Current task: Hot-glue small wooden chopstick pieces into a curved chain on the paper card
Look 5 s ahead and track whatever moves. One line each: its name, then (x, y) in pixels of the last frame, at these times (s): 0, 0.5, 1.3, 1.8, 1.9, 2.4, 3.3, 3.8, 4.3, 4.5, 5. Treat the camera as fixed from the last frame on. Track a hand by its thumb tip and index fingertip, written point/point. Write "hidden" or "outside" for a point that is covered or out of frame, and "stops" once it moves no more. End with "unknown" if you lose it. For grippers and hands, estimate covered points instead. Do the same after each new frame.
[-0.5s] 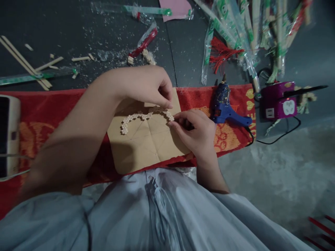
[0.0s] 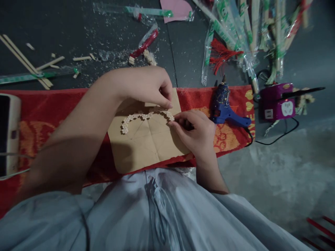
left hand: (174, 109)/(166, 111) (174, 105)/(162, 110) (170, 114)/(165, 112) (170, 111)/(164, 111) (170, 112)/(164, 112) (170, 114)/(166, 113) (170, 115)/(166, 114) (171, 111)/(166, 112) (167, 108)/(163, 109) (166, 109)/(160, 106) (171, 108)/(159, 107)

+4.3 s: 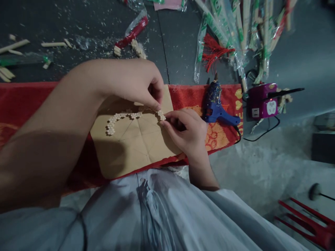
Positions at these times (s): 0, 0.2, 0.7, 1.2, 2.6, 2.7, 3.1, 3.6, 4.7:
left hand: (158, 107)/(154, 107) (157, 108)/(151, 104) (163, 106)/(150, 105) (162, 106)/(148, 103) (156, 115)/(165, 110) (155, 115)/(165, 110) (153, 114)/(159, 114) (159, 109)/(155, 109) (155, 106)/(151, 104)

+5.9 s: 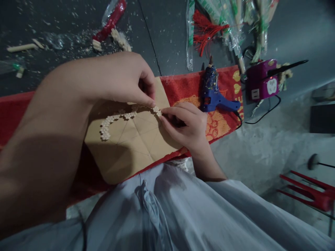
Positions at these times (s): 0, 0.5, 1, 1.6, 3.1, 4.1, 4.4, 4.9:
small cluster of wooden pieces: (159, 113) (159, 113) (160, 113) (159, 113) (159, 113) (168, 113) (160, 113) (160, 113)
left hand: (158, 102)/(147, 102) (151, 106)/(147, 104) (153, 105)/(146, 103) (152, 104)/(146, 103) (153, 105)/(147, 104) (152, 104)/(146, 102) (150, 104)/(147, 103) (153, 100)/(144, 101)
right hand: (159, 116)/(158, 116) (159, 115)/(160, 116) (159, 116)/(160, 117) (158, 115)/(160, 117) (159, 116)/(161, 119) (165, 114)/(167, 116) (161, 115)/(161, 117) (161, 115)/(160, 118)

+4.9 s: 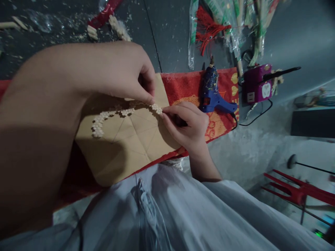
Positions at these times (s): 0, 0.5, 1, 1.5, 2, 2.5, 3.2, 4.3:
small cluster of wooden pieces: (159, 111) (159, 111) (159, 111) (159, 111) (158, 111) (158, 111) (163, 100) (163, 100)
left hand: (153, 97)/(142, 98) (147, 97)/(142, 98) (146, 100)/(147, 99) (147, 101)/(141, 98) (150, 100)/(146, 101) (150, 99)/(142, 99) (153, 108)/(146, 101) (151, 110)/(145, 100)
right hand: (160, 113)/(159, 116) (160, 113)/(159, 116) (159, 113)/(159, 116) (159, 113)/(158, 115) (159, 113)/(158, 115) (158, 113)/(158, 115) (207, 102)/(207, 98) unknown

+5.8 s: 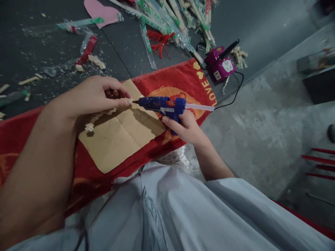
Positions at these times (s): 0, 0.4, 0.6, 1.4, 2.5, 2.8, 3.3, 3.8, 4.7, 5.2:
blue hot glue gun: (165, 106) (164, 106) (164, 106) (164, 106) (201, 83) (186, 90) stops
small cluster of wooden pieces: (141, 99) (141, 99) (141, 99) (141, 99) (141, 99) (141, 99) (142, 99) (137, 106) (136, 105) (135, 103)
right hand: (160, 119)/(162, 122) (159, 119)/(161, 122) (159, 119)/(161, 122) (159, 119)/(162, 122) (193, 94)/(193, 89) (192, 97)/(193, 82) (146, 100)/(142, 99) (140, 107)/(139, 108) (135, 106)/(136, 108) (133, 108)/(137, 107)

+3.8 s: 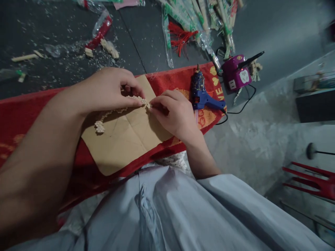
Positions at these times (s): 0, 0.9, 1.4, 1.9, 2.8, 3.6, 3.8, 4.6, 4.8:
left hand: (142, 100)/(140, 101) (145, 98)/(140, 101) (144, 99)/(140, 101) (143, 97)/(141, 101) (142, 100)/(141, 101) (146, 94)/(141, 100) (147, 94)/(141, 101) (146, 97)/(141, 101) (145, 96)/(141, 101)
right hand: (151, 106)/(149, 106) (147, 105)/(146, 107) (146, 107)/(147, 105) (144, 106)/(148, 107) (146, 107)/(149, 109) (146, 107)/(148, 107) (145, 107)/(148, 107) stops

